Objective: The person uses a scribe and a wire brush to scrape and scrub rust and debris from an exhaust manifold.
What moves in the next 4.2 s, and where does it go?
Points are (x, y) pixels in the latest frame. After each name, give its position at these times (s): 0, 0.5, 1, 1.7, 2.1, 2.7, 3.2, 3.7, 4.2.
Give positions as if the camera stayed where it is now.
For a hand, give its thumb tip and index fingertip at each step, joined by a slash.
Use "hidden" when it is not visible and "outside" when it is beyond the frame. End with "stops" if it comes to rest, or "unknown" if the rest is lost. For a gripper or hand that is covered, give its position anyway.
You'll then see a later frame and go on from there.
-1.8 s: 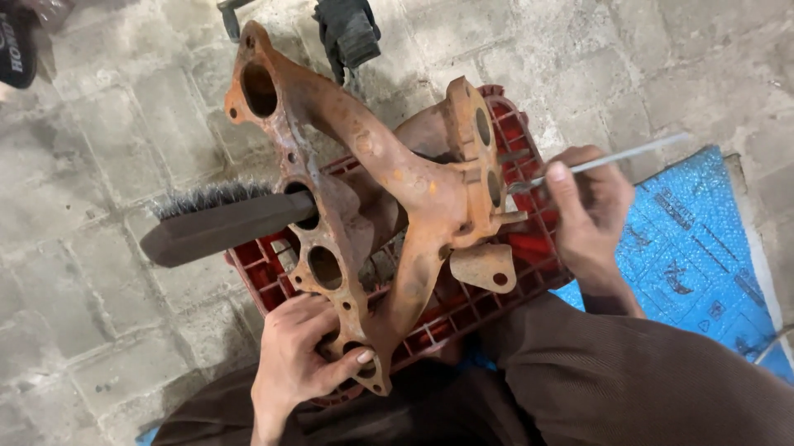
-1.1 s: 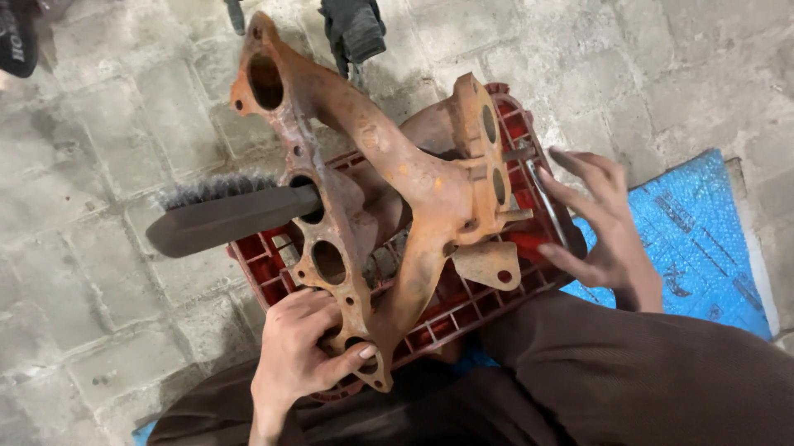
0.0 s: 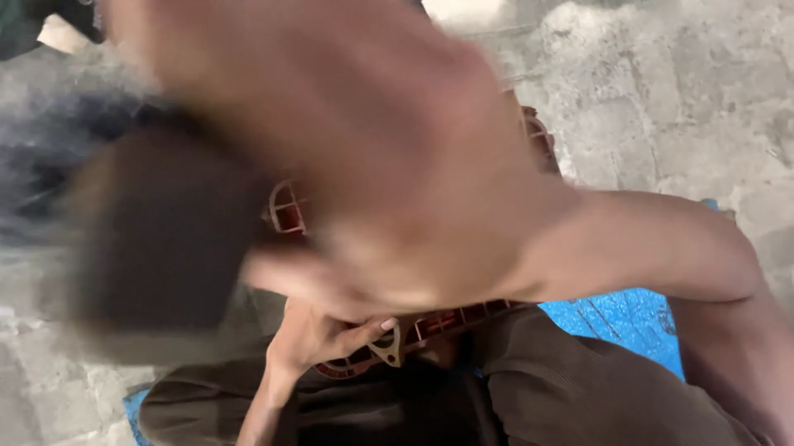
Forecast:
dark-handled wire brush: (155, 223) (721, 143) (615, 191) (617, 198) (582, 205) (588, 212) (607, 181) (586, 179) (587, 207)
rusty exhaust manifold: (387, 337) (420, 186) stops
left hand: (386, 322)/(365, 308) (396, 313)/(345, 310) (399, 313)/(345, 315) (394, 314)/(335, 319) stops
right hand: (199, 216)/(216, 38) (737, 162)/(730, 99) (642, 174)/(603, 171) (627, 183)/(610, 191) (588, 194)/(578, 202) (592, 202)/(569, 200) (601, 159)/(608, 149) (591, 157)/(580, 149) (597, 206)/(566, 200)

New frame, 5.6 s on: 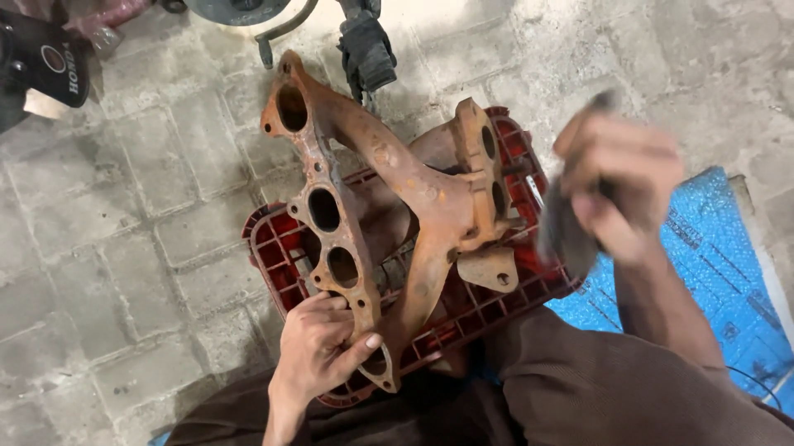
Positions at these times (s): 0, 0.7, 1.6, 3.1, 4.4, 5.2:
dark-handled wire brush: (576, 208) (551, 212) (549, 226) (549, 221) (560, 182) (545, 204)
right hand: (575, 197)/(574, 203) (552, 205)/(549, 203) (543, 220)/(539, 223) (548, 215)/(551, 216) (555, 161)/(584, 170) (540, 181)/(555, 200)

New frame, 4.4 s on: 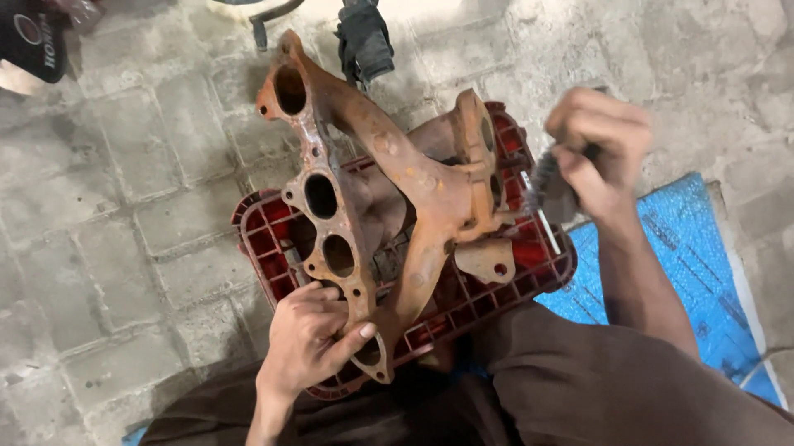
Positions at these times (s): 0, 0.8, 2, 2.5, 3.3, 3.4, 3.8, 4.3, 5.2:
dark-handled wire brush: (561, 176) (545, 197) (548, 180) (545, 208) (562, 130) (569, 157) (552, 131) (551, 171) (575, 161)
left hand: (373, 324)/(319, 346) (372, 325)/(320, 348) (371, 325)/(320, 347) (373, 325)/(320, 348) (373, 321)/(323, 343) (373, 322)/(322, 345) (373, 323)/(324, 345) (373, 317)/(329, 342) (561, 211)/(517, 144)
right hand: (557, 155)/(585, 165) (542, 175)/(555, 195) (543, 160)/(543, 175) (540, 193)/(565, 208) (560, 109)/(567, 121) (566, 152)/(560, 156) (554, 106)/(555, 121) (548, 152)/(566, 158) (574, 143)/(572, 155)

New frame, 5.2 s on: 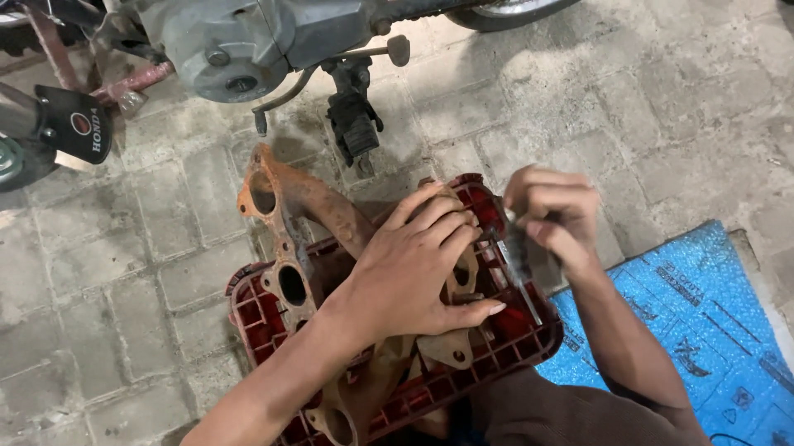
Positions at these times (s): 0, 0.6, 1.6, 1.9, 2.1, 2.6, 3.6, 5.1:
dark-handled wire brush: (536, 245) (533, 234) (514, 223) (515, 214) (515, 245) (537, 188) (545, 273) hidden
rusty exhaust manifold: (351, 275) (353, 277) (357, 275) (355, 275) (355, 274) (356, 286) (364, 325) (322, 344)
left hand: (506, 308)/(475, 231) (498, 300)/(470, 258) (501, 305)/(481, 253) (501, 307)/(480, 255) (503, 307)/(477, 261) (498, 315)/(491, 248) (381, 428)/(353, 378) (249, 406)/(256, 342)
right hand: (531, 229)/(535, 238) (532, 223)/(531, 225) (510, 201)/(515, 214) (511, 189)/(514, 204) (508, 224)/(525, 234) (517, 178)/(510, 184) (528, 252)/(553, 258) unknown

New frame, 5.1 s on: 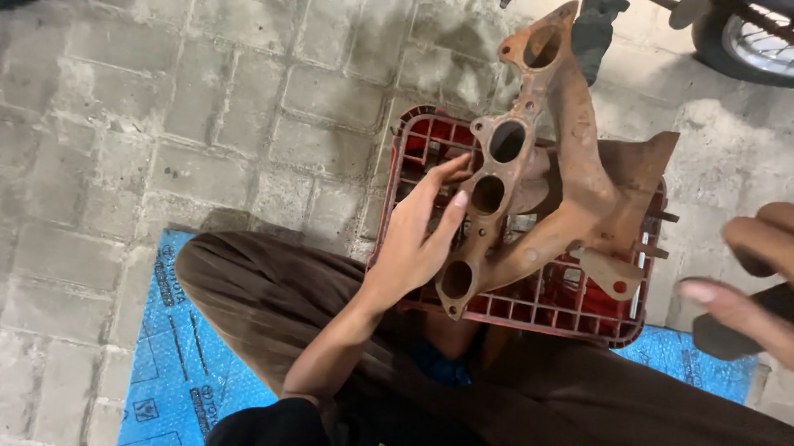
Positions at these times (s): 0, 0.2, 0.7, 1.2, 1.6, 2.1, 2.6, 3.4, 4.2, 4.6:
dark-handled wire brush: hidden (689, 315) (727, 270) (631, 247) (636, 254) (635, 254) (631, 251) (618, 241) stops
rusty exhaust manifold: (558, 186) (555, 184) (559, 186) (559, 184) (558, 181) (556, 178) (555, 178) (554, 174) stops
left hand: (462, 195)/(468, 155) (463, 181)/(472, 149) (469, 208)/(464, 179) (481, 236)/(456, 185) (476, 227)/(483, 190) (479, 248)/(494, 194) (472, 248)/(496, 197) (473, 256)/(500, 196) (467, 243)/(492, 204) (463, 247)/(488, 198)

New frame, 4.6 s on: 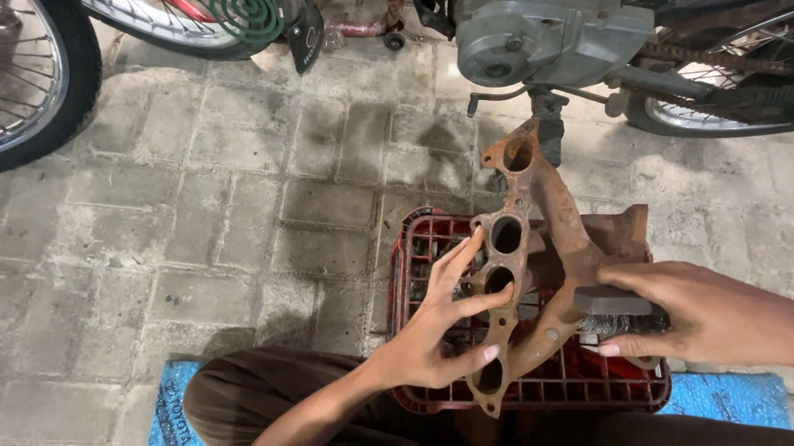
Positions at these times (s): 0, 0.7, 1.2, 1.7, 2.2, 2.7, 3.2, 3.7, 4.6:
left hand: (498, 347)/(512, 299) (492, 332)/(499, 279) (479, 296)/(482, 254) (481, 296)/(480, 256) (483, 297)/(482, 255) (499, 266)/(504, 244) (531, 241)/(526, 250) (458, 225)/(446, 247) (443, 264)/(457, 266)
right hand: (605, 347)/(598, 273) (604, 348)/(595, 275) (601, 348)/(589, 278) (626, 315)/(595, 272) (633, 315)/(596, 273) (627, 316)/(597, 273) (610, 347)/(580, 288) (619, 346)/(590, 284) (623, 334)/(603, 279)

